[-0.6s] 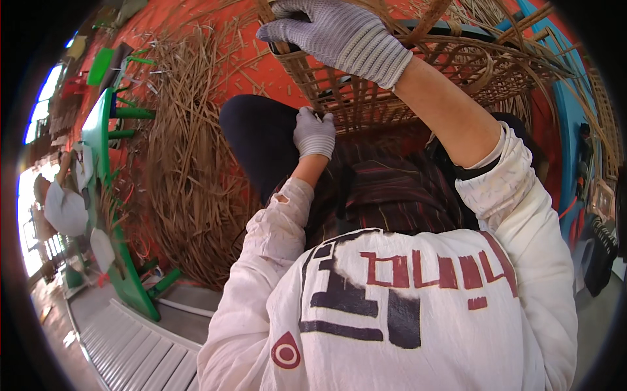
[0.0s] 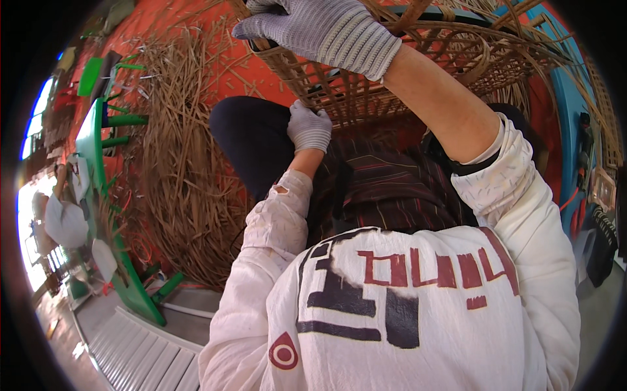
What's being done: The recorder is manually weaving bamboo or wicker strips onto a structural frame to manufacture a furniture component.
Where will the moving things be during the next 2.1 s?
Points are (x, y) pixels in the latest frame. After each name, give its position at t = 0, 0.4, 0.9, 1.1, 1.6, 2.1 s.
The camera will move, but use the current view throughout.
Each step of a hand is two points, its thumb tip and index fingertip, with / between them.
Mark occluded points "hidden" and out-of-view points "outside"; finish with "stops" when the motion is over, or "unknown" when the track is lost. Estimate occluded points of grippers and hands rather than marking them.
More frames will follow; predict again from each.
woven wicker frame: (402, 66) (396, 61) (382, 51) (379, 44) (374, 39) (376, 61)
left hand: (322, 109)/(305, 106) (316, 111)/(302, 105) (329, 121)/(315, 120) (330, 118)/(317, 120) (325, 118)/(317, 120) (267, 80)/(275, 72)
right hand: (243, 25)/(273, 21) (236, 20)/(264, 15) (219, 11)/(247, 11) (211, 13)/(237, 11) (221, 20)/(237, 13) (257, 44)/(262, 36)

